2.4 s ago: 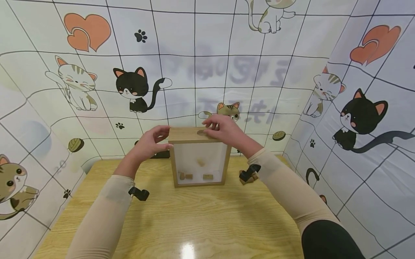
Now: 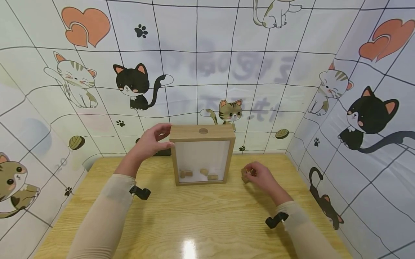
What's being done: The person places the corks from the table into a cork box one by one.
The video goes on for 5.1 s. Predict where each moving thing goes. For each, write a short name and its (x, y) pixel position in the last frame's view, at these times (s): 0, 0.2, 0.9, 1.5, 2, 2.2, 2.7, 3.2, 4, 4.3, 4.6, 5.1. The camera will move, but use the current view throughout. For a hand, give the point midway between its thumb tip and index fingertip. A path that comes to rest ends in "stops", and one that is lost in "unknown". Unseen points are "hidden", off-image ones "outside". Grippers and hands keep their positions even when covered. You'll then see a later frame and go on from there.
brown cork: (245, 179) (245, 179) (245, 179) (244, 178) (244, 172) (243, 170) (243, 163) (245, 152) (238, 131) (230, 128) (220, 126) (209, 126)
right hand: (247, 172) (246, 176) (247, 181) (245, 179) (245, 172) (245, 170) (247, 164) (249, 153) (242, 131) (234, 128) (224, 126) (213, 126)

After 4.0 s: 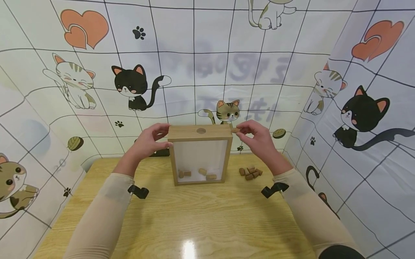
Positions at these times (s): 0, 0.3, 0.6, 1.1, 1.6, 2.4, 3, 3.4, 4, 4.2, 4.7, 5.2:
brown cork: (235, 130) (227, 127) (217, 125) (207, 126) (202, 128) (186, 170) stops
right hand: (239, 131) (232, 128) (221, 126) (211, 126) (207, 128) (210, 127) (237, 133) (246, 141) (254, 156) (254, 163) (253, 170) (252, 176)

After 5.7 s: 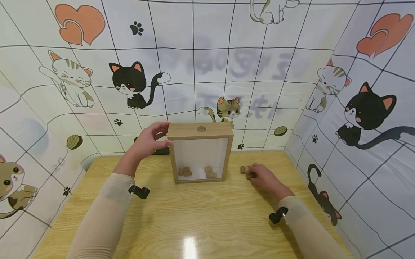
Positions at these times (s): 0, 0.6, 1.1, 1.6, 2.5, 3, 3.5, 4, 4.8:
brown cork: (250, 176) (249, 173) (248, 166) (246, 157) (245, 143) (239, 133) (232, 126) (219, 124) (203, 125)
right hand: (252, 178) (250, 174) (248, 167) (246, 159) (245, 144) (241, 135) (235, 125) (223, 123) (208, 124)

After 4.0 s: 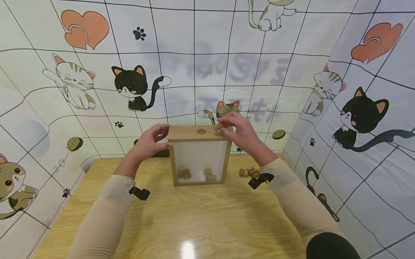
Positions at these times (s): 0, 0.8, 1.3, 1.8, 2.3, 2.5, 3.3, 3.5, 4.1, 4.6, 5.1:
brown cork: (219, 127) (203, 128) (201, 130) (200, 151) (198, 172) stops
right hand: (222, 125) (208, 126) (205, 129) (207, 128) (223, 130) (232, 133) (248, 155) (247, 159) (246, 166) (245, 170) (243, 172)

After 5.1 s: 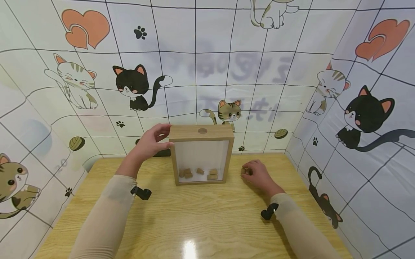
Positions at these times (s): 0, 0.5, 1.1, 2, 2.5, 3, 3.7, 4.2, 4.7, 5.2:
tan cork: (244, 171) (244, 171) (245, 163) (245, 149) (247, 149) (247, 138) (233, 129) (220, 126) (210, 127) (205, 130)
right hand: (245, 171) (245, 171) (246, 164) (248, 150) (249, 147) (249, 139) (239, 129) (225, 125) (214, 124) (209, 127)

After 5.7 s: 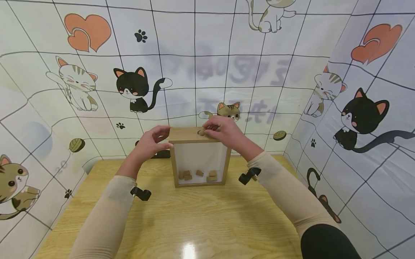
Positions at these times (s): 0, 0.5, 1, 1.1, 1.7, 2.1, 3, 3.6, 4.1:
tan cork: (202, 132) (197, 173) stops
right hand: (207, 131) (209, 130) (235, 135) (241, 137) (258, 161) (259, 167) (257, 177) stops

